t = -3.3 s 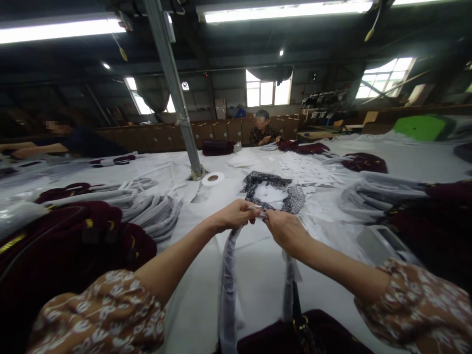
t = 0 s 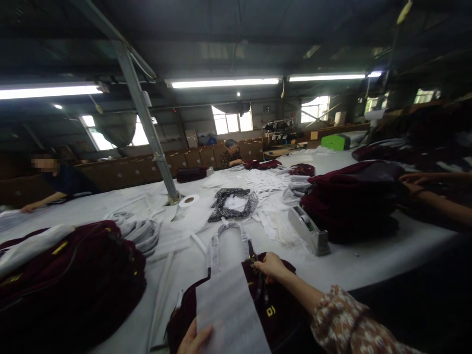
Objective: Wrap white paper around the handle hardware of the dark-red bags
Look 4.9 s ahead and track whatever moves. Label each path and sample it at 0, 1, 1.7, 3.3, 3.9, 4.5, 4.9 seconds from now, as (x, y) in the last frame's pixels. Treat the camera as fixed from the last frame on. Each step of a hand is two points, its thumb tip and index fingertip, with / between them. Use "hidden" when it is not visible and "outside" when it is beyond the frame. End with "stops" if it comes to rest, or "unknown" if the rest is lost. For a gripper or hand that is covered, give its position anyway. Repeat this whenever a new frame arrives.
white wrapping paper sheet: hidden (246, 317) (254, 301) (259, 289) stops
leopard-print bag charm with tassel: (259, 276) (255, 264) (271, 255) (263, 273) (260, 282) (259, 282) (259, 272)
right hand: (255, 263)/(262, 271) (248, 260)/(253, 258) (256, 253)/(259, 253) (271, 284)/(262, 269) (259, 265)/(259, 264) (253, 267)/(260, 269) (257, 262)/(257, 262)

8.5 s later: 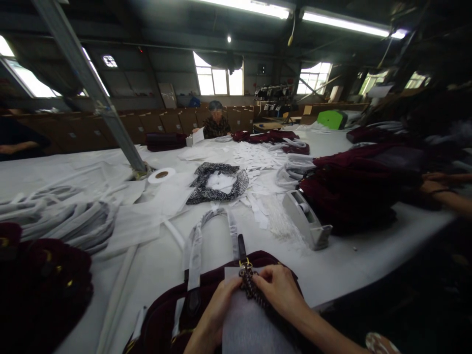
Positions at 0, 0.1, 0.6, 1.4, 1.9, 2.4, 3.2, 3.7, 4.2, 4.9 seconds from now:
white wrapping paper sheet: (252, 317) (252, 317) (259, 316) (257, 314) (255, 315) (257, 311) (250, 317) (245, 317) (255, 315) (248, 334)
leopard-print bag charm with tassel: (251, 285) (247, 283) (256, 264) (266, 281) (259, 281) (259, 269) (256, 288) (248, 288) (255, 302) (261, 330)
left hand: (245, 277)/(252, 273) (244, 273)/(251, 272) (236, 275)/(241, 277) (238, 279)/(247, 282) (245, 268)/(248, 266) (244, 270)/(241, 261) (248, 270)/(251, 275) (246, 270)/(254, 280) (251, 281)/(261, 279) (257, 281)/(258, 287)
right hand: (256, 277)/(257, 289) (254, 280)/(256, 295) (247, 271)/(247, 267) (258, 267)/(256, 271) (252, 266)/(246, 272) (257, 274)/(257, 276) (261, 301)/(252, 290) (257, 320)/(243, 291) (267, 290)/(266, 294) (265, 314)/(255, 293)

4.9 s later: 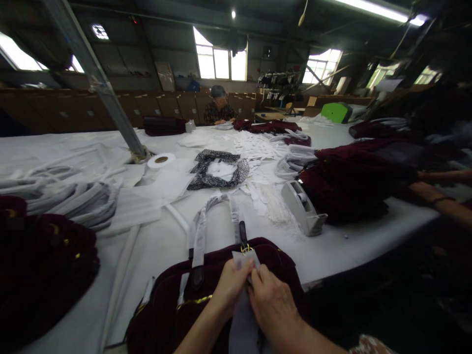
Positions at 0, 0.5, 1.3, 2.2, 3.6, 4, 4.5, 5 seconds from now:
white wrapping paper sheet: (246, 305) (256, 320) (233, 314) (244, 312) hidden (240, 280) (239, 280) (244, 297)
leopard-print bag charm with tassel: (258, 302) (262, 319) hidden hidden hidden hidden hidden hidden
piece of clear tape: hidden hidden hidden hidden (316, 207) (314, 210) (325, 224) (306, 235)
left hand: (255, 261)/(256, 267) (248, 259)/(249, 267) (246, 279)/(244, 273) (241, 275)/(243, 268) unknown

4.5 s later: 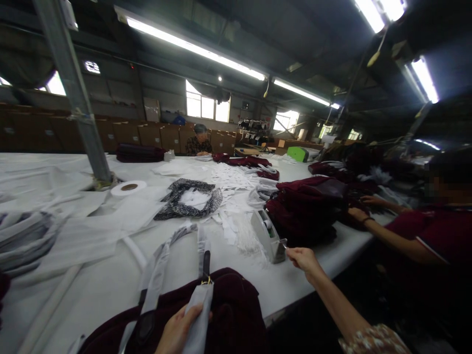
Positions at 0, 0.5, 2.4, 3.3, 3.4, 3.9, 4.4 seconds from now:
white wrapping paper sheet: (198, 319) (200, 336) (187, 347) outside outside outside outside
piece of clear tape: (285, 247) (266, 258) (203, 294) hidden hidden hidden hidden
left hand: (205, 303)/(205, 306) (207, 303)/(207, 308) (205, 294)/(211, 306) outside/(194, 350) outside outside/(185, 342) outside
right hand: (286, 247)/(287, 253) (269, 267)/(269, 274) (207, 292)/(210, 289) (199, 338)/(195, 344) (199, 341)/(193, 345) (194, 346)/outside (195, 344)/outside

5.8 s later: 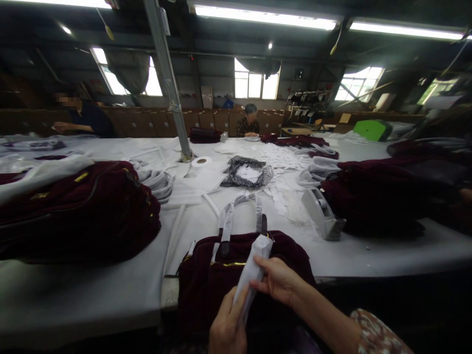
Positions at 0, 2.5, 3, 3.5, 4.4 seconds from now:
piece of clear tape: hidden (331, 212) (342, 225) (335, 242) (253, 289)
right hand: (255, 255)/(255, 259) (334, 212)/(336, 218) (345, 227)/(342, 232) (332, 246)/(332, 253) (253, 284)/(265, 303)

